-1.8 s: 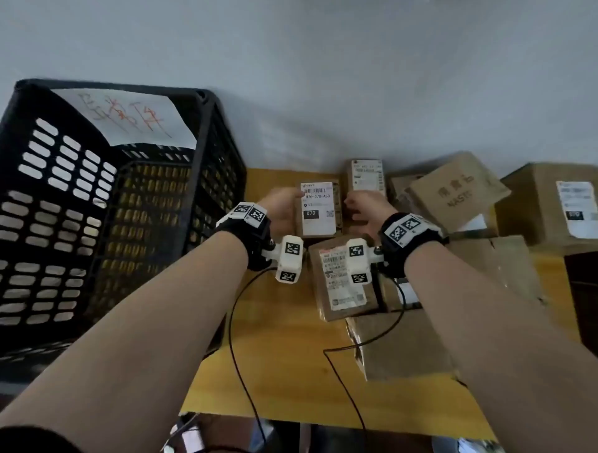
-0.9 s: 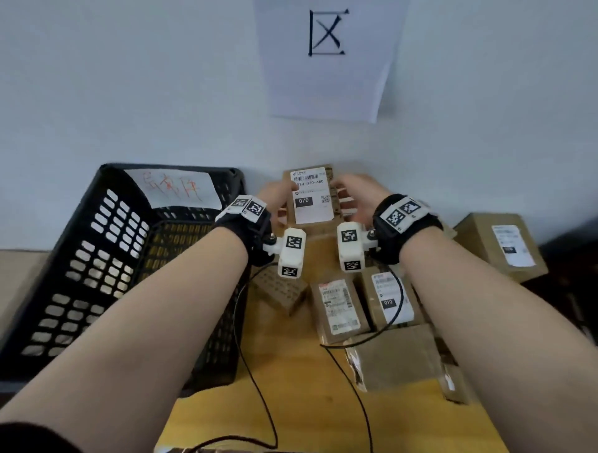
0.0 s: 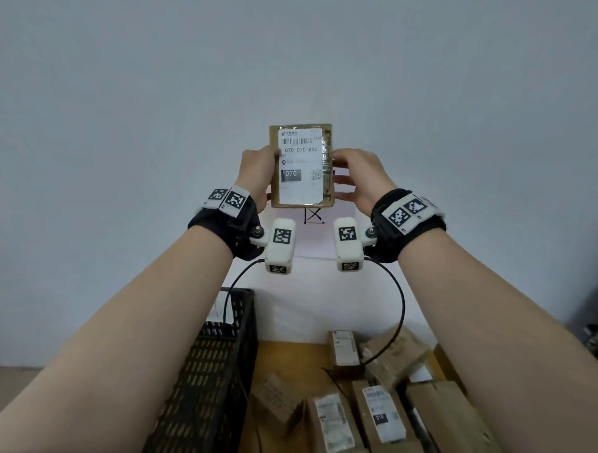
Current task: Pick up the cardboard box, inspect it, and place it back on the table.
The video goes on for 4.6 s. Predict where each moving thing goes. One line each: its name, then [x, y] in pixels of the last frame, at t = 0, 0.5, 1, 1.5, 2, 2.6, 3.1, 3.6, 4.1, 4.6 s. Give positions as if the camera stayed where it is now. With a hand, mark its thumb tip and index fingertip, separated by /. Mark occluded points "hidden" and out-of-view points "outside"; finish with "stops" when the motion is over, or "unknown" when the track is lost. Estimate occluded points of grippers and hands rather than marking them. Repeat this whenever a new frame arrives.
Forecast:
small printed cardboard box with 070 label: [301, 165] [330, 93] [338, 83] [353, 96] [354, 102] [352, 98] [351, 92] [353, 102] [361, 102] [355, 111]
left hand: [276, 155]/[285, 155] [288, 65]/[292, 73] [292, 62]/[297, 65] [336, 70]/[330, 93] [331, 60]/[324, 89] [322, 51]/[326, 86] [330, 77]/[319, 71] [320, 64]/[321, 61] [320, 75]/[317, 74] [333, 80]/[327, 86]
right hand: [332, 162]/[325, 160] [374, 79]/[370, 65] [385, 70]/[379, 51] [382, 75]/[396, 80] [390, 86]/[376, 77] [373, 70]/[376, 80] [398, 78]/[396, 80] [398, 92]/[387, 87] [406, 93]/[402, 85] [395, 96]/[400, 88]

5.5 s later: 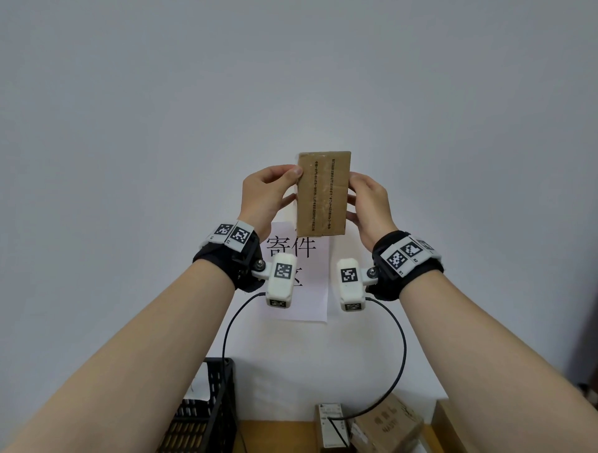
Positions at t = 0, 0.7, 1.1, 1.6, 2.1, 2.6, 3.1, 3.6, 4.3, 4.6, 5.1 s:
small printed cardboard box with 070 label: [323, 193] [321, 202] [325, 203] [318, 203] [317, 200] [315, 205] [317, 203] [319, 196] [320, 184] [319, 187] [320, 205]
left hand: [297, 171]/[298, 173] [299, 176]/[295, 176] [301, 178]/[298, 186] [302, 192]/[295, 186] [302, 188]/[293, 183] [300, 191]/[294, 182] [293, 193]/[288, 182] [293, 203]/[296, 185] [283, 183]/[295, 185] [288, 181]/[294, 187] [299, 192]/[265, 206]
right hand: [350, 177]/[338, 176] [360, 168]/[335, 176] [334, 181]/[336, 175] [327, 198]/[336, 180] [324, 192]/[335, 173] [334, 178]/[338, 178] [335, 192]/[348, 181] [337, 201]/[338, 178] [353, 204]/[341, 178] [353, 205]/[341, 182] [360, 184]/[345, 206]

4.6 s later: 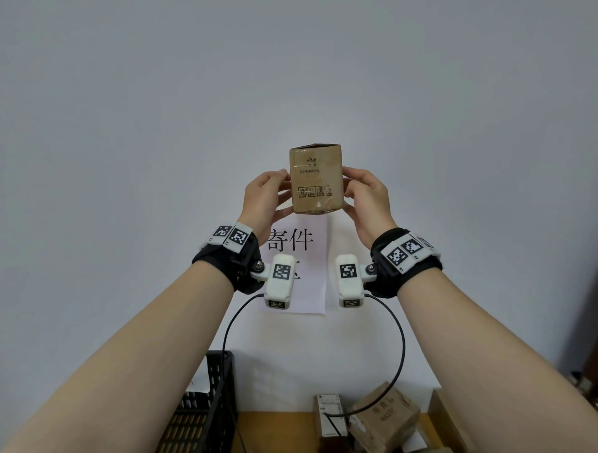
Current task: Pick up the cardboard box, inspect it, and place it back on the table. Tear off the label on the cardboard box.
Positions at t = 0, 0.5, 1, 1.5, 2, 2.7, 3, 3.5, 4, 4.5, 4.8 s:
small printed cardboard box with 070 label: [316, 178] [317, 197] [306, 257] [303, 366] [281, 449] outside outside [275, 451] outside stops
left hand: [285, 173]/[291, 179] [296, 184]/[262, 199] [305, 261]/[276, 244] [298, 368]/[283, 368] [277, 445]/[255, 445] outside outside [266, 439]/[256, 451] outside outside outside
right hand: [350, 197]/[338, 173] [357, 176]/[342, 197] [322, 247]/[314, 261] [321, 364]/[316, 373] [299, 425]/[298, 429] [256, 442]/outside [257, 439]/outside [274, 427]/[279, 428] [305, 434]/[319, 444] [301, 427]/[308, 452] [299, 429]/[309, 451]

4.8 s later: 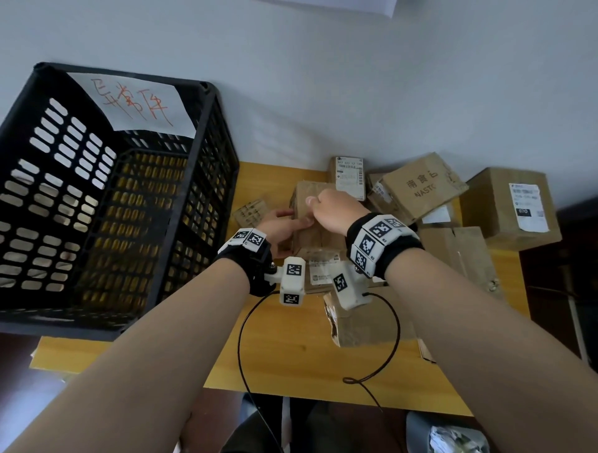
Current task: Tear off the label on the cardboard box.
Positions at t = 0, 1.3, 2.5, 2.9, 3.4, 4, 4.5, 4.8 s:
small printed cardboard box with 070 label: [318, 220] [326, 233] [327, 229] [327, 233] [326, 234] [326, 234] [331, 220] [333, 230]
left hand: [319, 219]/[297, 215] [317, 225]/[301, 218] [303, 218]/[302, 218] [318, 229]/[307, 223] [317, 230]/[305, 226] [317, 231]/[305, 228] [311, 196]/[313, 204] [319, 218]/[310, 225]
right hand: [311, 196]/[322, 221] [324, 191]/[324, 214] [339, 203]/[341, 213] [336, 203]/[336, 220] [327, 205]/[331, 227] [358, 190]/[348, 200] [363, 182]/[350, 199] [347, 206]/[348, 212]

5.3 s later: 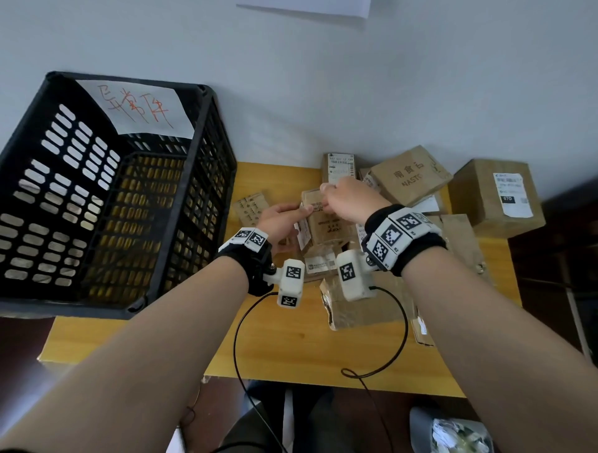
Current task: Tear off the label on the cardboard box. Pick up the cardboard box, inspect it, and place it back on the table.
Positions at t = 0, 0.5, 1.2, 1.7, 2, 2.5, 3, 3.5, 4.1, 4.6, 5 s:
small printed cardboard box with 070 label: [326, 219] [324, 220] [318, 209] [317, 219] [318, 221] [315, 220] [318, 225] [313, 173] [393, 145] [494, 136] [518, 130]
large cardboard box with 070 label: [497, 197] [497, 197] [497, 197] [497, 197] [497, 197] [497, 197] [497, 197] [497, 197] [497, 197] [508, 191] [506, 189]
left hand: [313, 206]/[302, 207] [313, 207]/[302, 209] [281, 179]/[295, 194] [308, 218]/[301, 216] [309, 220]/[304, 215] [308, 225]/[304, 218] [307, 224]/[306, 225] [288, 180]/[275, 167] [368, 156]/[339, 148] [457, 149]/[416, 142] [471, 149]/[440, 143]
right hand: [322, 182]/[326, 198] [326, 186]/[324, 204] [353, 168]/[334, 191] [345, 197]/[340, 211] [317, 181]/[320, 212] [323, 201]/[323, 214] [311, 193]/[325, 191] [333, 159]/[348, 162] [414, 158]/[405, 164] [488, 180]/[485, 190] [498, 192]/[522, 188]

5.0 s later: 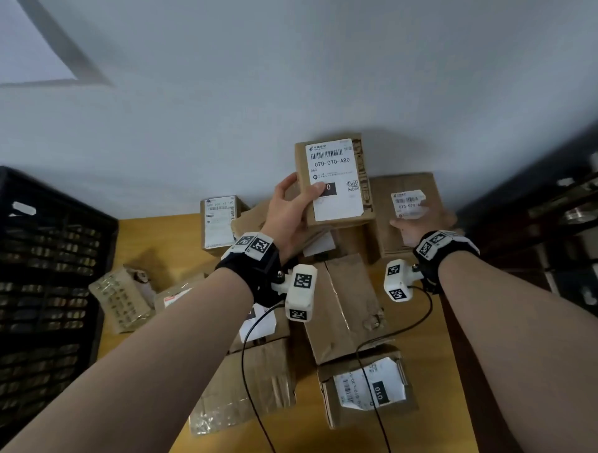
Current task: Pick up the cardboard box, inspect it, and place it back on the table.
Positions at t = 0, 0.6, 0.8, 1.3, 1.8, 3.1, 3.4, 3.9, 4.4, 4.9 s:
small printed cardboard box with 070 label: [335, 181] [286, 187] [251, 188] [279, 186] [378, 211] [382, 208] [382, 208] hidden hidden hidden
large cardboard box with 070 label: [407, 211] [336, 213] [294, 226] [284, 239] [278, 217] [291, 218] [309, 206] [156, 180] hidden hidden
cardboard box printed NASTC: [254, 219] [258, 248] [227, 252] [202, 248] stops
plain cardboard box with taped seam: [342, 306] [314, 319] [308, 321] stops
left hand: [323, 192]/[301, 181] [278, 188]/[263, 180] [249, 184]/[233, 179] [275, 187]/[258, 182] [329, 195]/[322, 189] [276, 216]/[256, 217] [278, 213]/[284, 209] [104, 190]/[122, 172] outside unknown
right hand: [394, 220]/[425, 207] [323, 234]/[360, 201] [291, 232]/[324, 199] [330, 177]/[312, 196] [393, 217]/[397, 212] [313, 199]/[321, 216] [349, 185]/[340, 202] [237, 155]/[251, 153] unknown

